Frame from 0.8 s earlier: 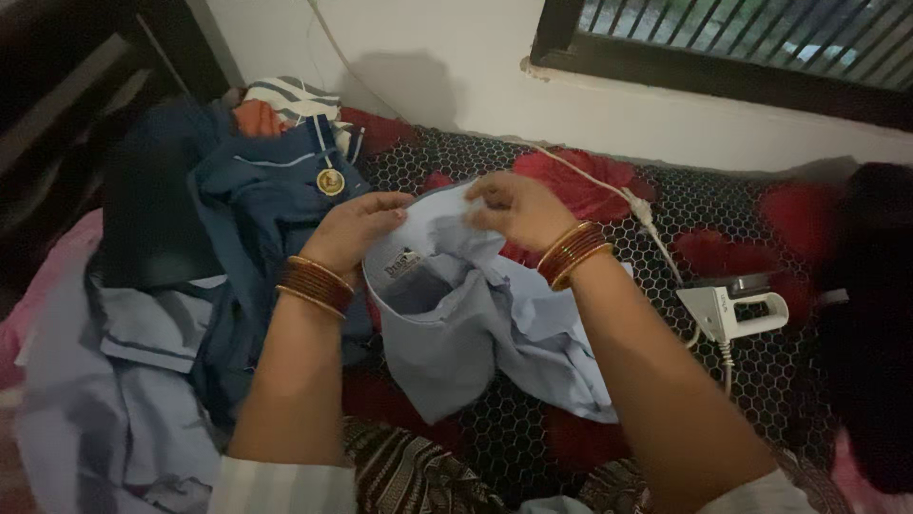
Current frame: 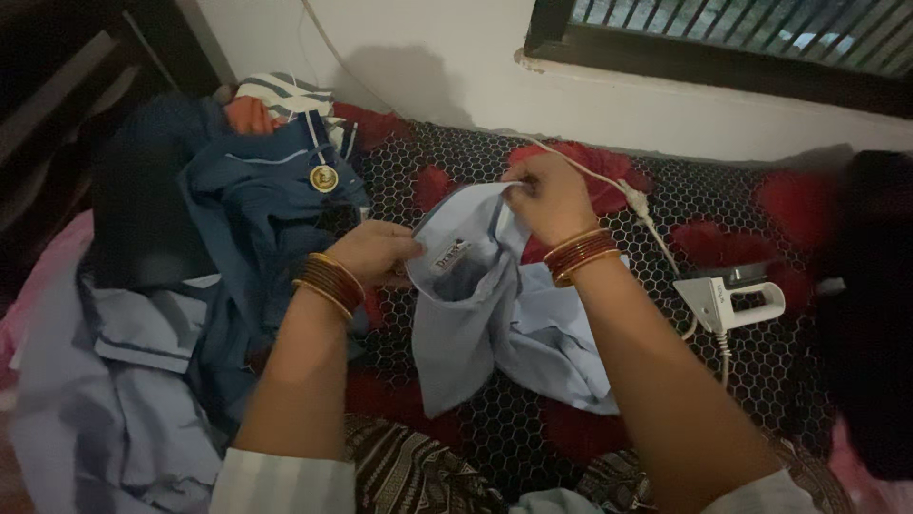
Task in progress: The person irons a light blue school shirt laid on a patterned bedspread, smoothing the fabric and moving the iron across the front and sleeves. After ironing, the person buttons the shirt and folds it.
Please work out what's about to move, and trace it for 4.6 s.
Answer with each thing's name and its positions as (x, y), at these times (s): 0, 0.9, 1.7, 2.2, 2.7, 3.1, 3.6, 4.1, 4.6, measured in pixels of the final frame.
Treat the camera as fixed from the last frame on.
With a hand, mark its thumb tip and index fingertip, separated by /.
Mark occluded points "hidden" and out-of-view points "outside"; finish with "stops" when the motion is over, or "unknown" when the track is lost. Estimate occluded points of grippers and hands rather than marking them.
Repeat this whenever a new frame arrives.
light blue school shirt: (496, 303) (500, 330) (510, 304) (511, 312) (507, 321) (519, 309) (524, 292) (521, 308) (513, 312)
left hand: (421, 246)/(423, 258) (422, 260)/(442, 257) (431, 240)/(437, 247) (437, 243)/(452, 247) (432, 254)/(454, 255) (433, 295)/(436, 274) (439, 236)/(440, 230) (476, 241)/(448, 232) (448, 231)/(437, 249)
right hand: (508, 192)/(508, 179) (471, 269)/(464, 248) (521, 193)/(527, 179) (497, 239)/(466, 221) (482, 247)/(473, 239) (488, 198)/(483, 196) (511, 172)/(507, 162) (491, 194)/(484, 187) (472, 204)/(466, 186)

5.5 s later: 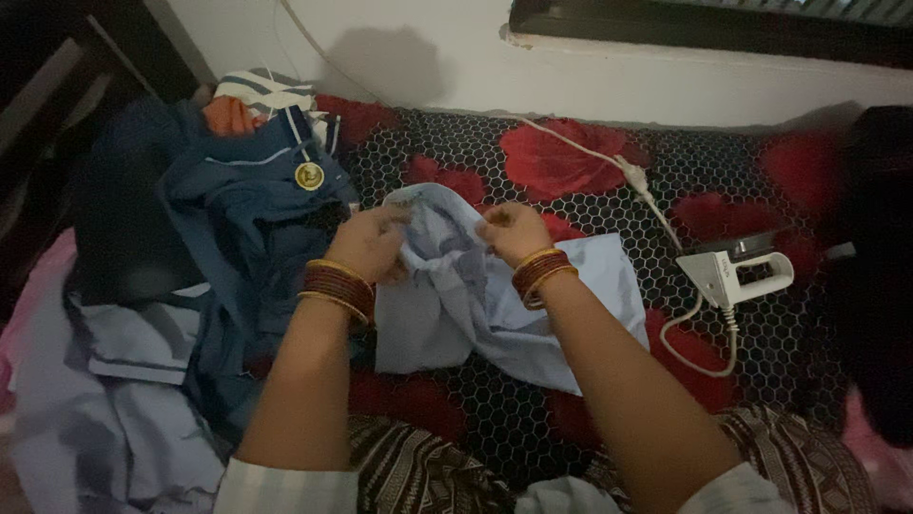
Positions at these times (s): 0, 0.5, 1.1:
left hand: (397, 229)/(405, 208) (386, 265)/(371, 213) (435, 268)/(437, 253)
right hand: (478, 227)/(482, 223) (512, 218)/(514, 216) (517, 261)/(514, 257)

